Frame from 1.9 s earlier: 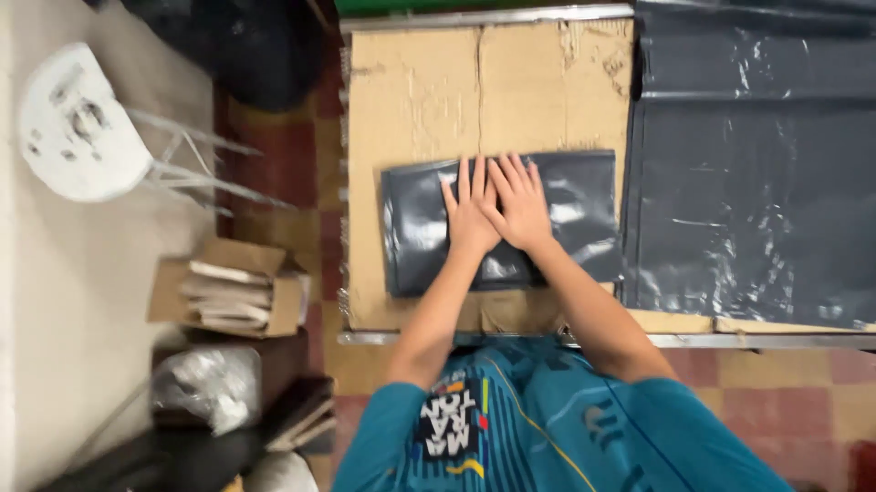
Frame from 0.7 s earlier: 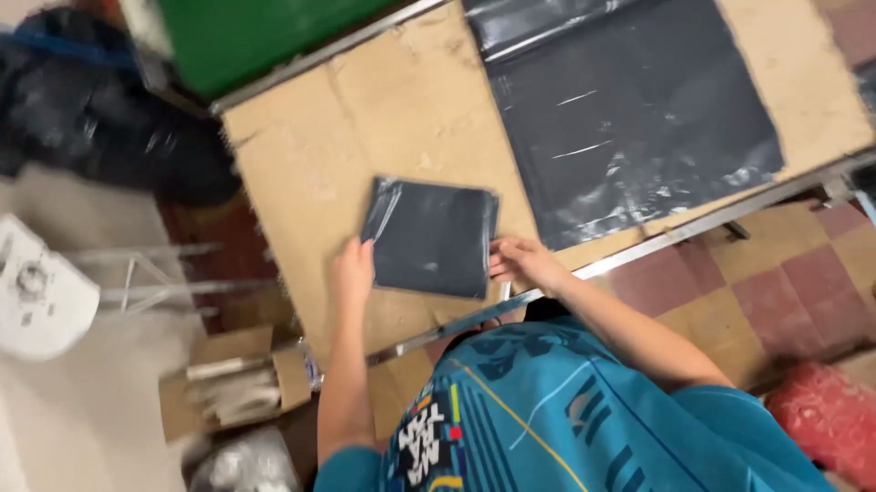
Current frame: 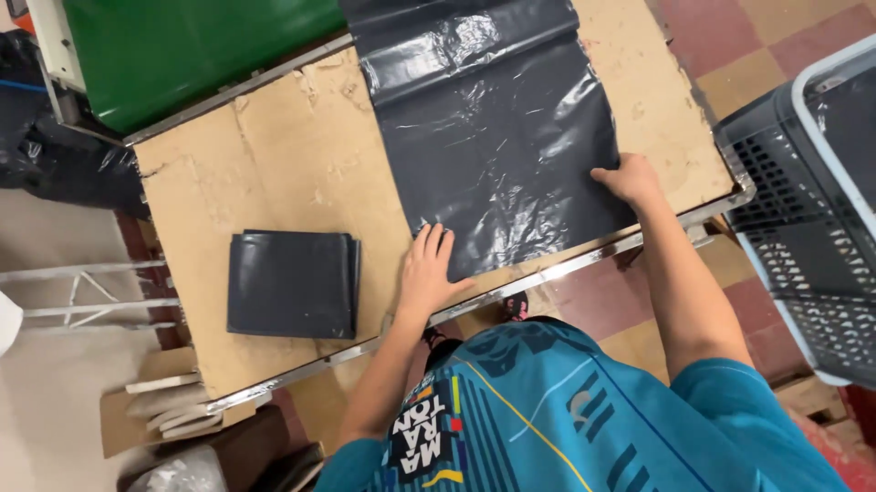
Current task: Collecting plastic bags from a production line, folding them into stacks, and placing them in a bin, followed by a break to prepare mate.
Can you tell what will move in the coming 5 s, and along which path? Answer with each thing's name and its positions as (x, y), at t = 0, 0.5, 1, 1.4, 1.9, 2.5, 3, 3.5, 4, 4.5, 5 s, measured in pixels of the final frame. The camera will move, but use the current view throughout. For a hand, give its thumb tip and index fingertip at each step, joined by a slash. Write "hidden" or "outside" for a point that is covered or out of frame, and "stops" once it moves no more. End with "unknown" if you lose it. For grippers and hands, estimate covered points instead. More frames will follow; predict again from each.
black plastic bag bundle: (493, 137) (515, 116) (592, 224) (506, 142) (508, 137) (517, 142) (526, 191) (527, 187) (550, 189) (555, 186) (528, 204)
left hand: (474, 284)/(450, 233) (448, 274)/(452, 256) (456, 383)/(460, 362) (352, 52)/(361, 69) (397, 85)/(377, 88) (423, 105)/(471, 109) (418, 181)/(407, 179) (500, 272)/(493, 273) (458, 161)/(500, 199) (485, 191)/(472, 196) (458, 257)/(438, 250)
right hand: (591, 173)/(609, 166) (632, 123)/(658, 79) (817, 229)/(806, 191) (592, 32)/(600, 23) (568, 21)/(580, 10) (550, 23)/(546, 3) (626, 185)/(616, 178) (530, 272)/(504, 235) (589, 240)/(580, 239) (597, 222)/(600, 230) (531, 220)/(537, 200)

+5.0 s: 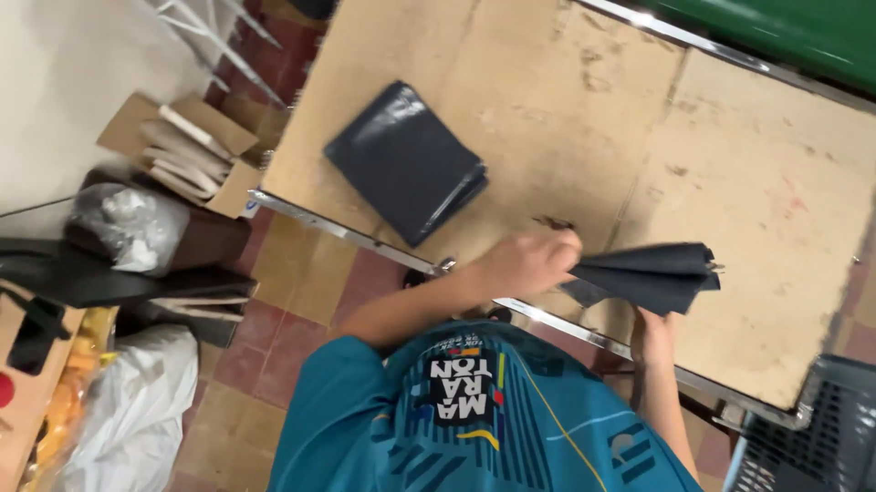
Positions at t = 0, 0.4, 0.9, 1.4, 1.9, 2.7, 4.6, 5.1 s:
black plastic bag bundle: (405, 163) (410, 169) (417, 176) (595, 262) outside outside hidden hidden
black plastic bag bundle: (646, 276) (412, 153) (419, 171) (600, 262) outside outside hidden hidden
left hand: (577, 268)/(565, 248) (363, 119)/(343, 114) (401, 133)/(387, 117) (610, 219)/(622, 153) outside (831, 473)/(812, 435) (408, 339)/(400, 342) (454, 281)/(453, 281)
right hand: (629, 288)/(646, 277) (453, 192)/(463, 183) (445, 194)/(491, 165) (609, 285)/(626, 272) outside outside unknown

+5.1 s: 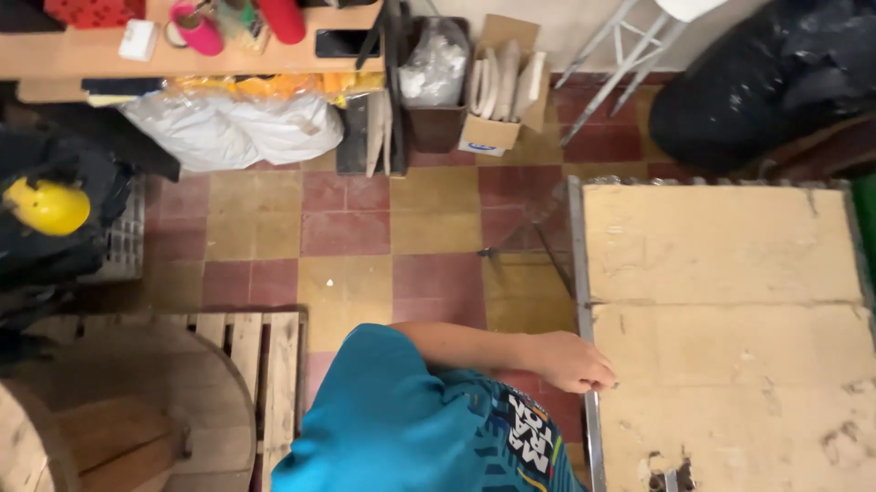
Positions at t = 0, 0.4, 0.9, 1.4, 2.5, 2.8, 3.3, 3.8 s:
left hand: (590, 388)/(589, 387) (679, 410)/(687, 412) (712, 402)/(704, 400) (704, 401)/(696, 400) (783, 374)/(771, 369) (851, 368)/(822, 364) outside/(851, 346) (873, 293)/(836, 304)

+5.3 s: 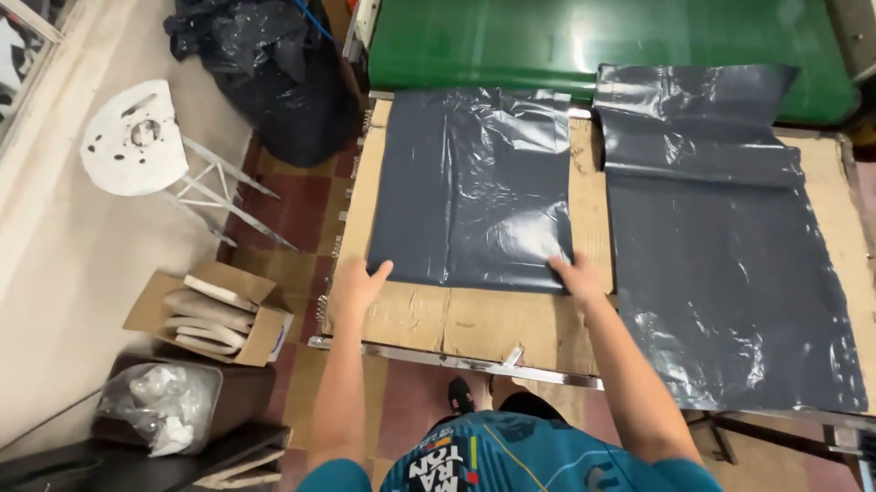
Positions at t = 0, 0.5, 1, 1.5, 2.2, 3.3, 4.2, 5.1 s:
black plastic bag bundle: (474, 189) (481, 214) (481, 224) (473, 259) (475, 275) (483, 293) stops
black plastic bag bundle: (723, 243) (723, 243) (723, 243) (723, 243) (723, 243) (723, 243) (685, 251) (681, 244)
left hand: (393, 260)/(366, 258) (412, 294)/(390, 281) (496, 227)/(489, 215) (372, 210)/(380, 212) (481, 261)/(467, 225) (427, 276)/(420, 270) (695, 414)/(675, 351) (641, 364)/(657, 355)
right hand: (548, 254)/(561, 251) (564, 291)/(591, 267) (528, 164)/(538, 131) (535, 287)/(532, 283) (459, 261)/(475, 225) (574, 334)/(571, 329) (820, 319)/(825, 301) (840, 285)/(844, 280)

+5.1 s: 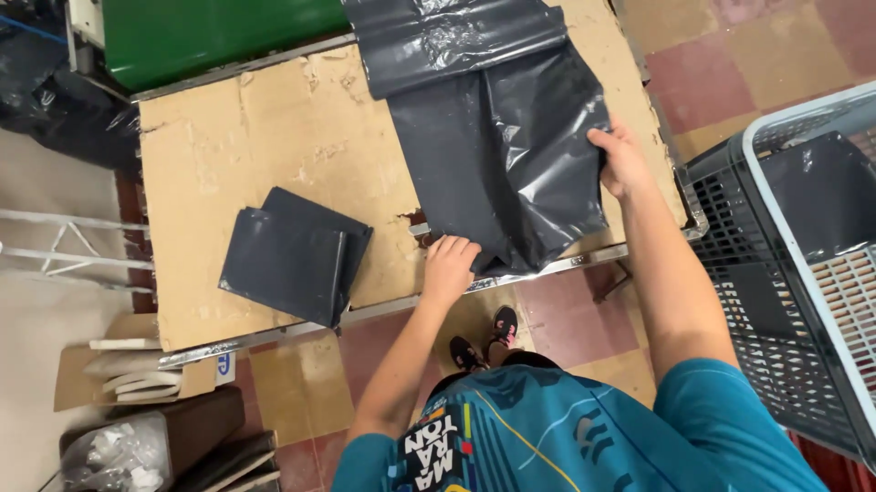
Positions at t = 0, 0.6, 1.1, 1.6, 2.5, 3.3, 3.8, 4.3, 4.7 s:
black plastic bag bundle: (490, 137) (491, 157) (507, 262) (475, 160) (470, 147) (481, 198) (518, 201) (560, 198) (568, 195)
left hand: (470, 267)/(477, 254) (468, 260)/(477, 246) (464, 413)/(490, 421) (338, 68)/(353, 91) (421, 112)/(455, 134) (440, 280)/(427, 250) (518, 256)/(503, 255) (509, 166)/(496, 179) (527, 161)/(508, 151)
right hand: (584, 128)/(588, 122) (488, 323)/(483, 326) (695, 293)/(708, 280) (548, 76)/(553, 80) (515, 55)/(523, 48) (580, 222)/(567, 202) (498, 288)/(487, 262) (596, 251)/(588, 258) (596, 232)/(581, 239)

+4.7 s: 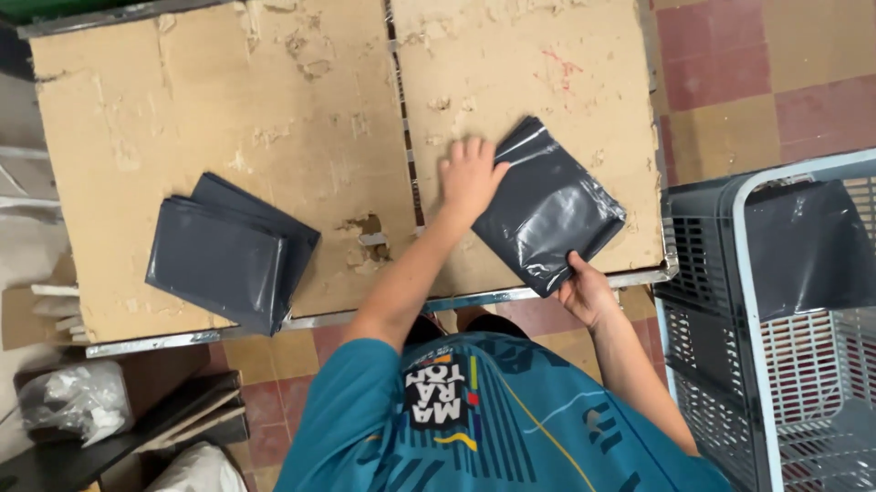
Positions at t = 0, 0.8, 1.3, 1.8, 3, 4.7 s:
black plastic bag bundle: (231, 254) (249, 241) (224, 243) (255, 238) (354, 298) hidden
black plastic bag bundle: (547, 208) (498, 243) (298, 229) (231, 239) (354, 315) hidden
left hand: (507, 169)/(487, 154) (146, 245)/(145, 243) (130, 227)/(160, 207) (159, 233)/(144, 224) (322, 334)/(305, 299) outside
right hand: (570, 252)/(554, 254) (539, 251)/(550, 230) (320, 248)/(335, 233) (289, 254)/(308, 237) (396, 320)/(413, 274) unknown

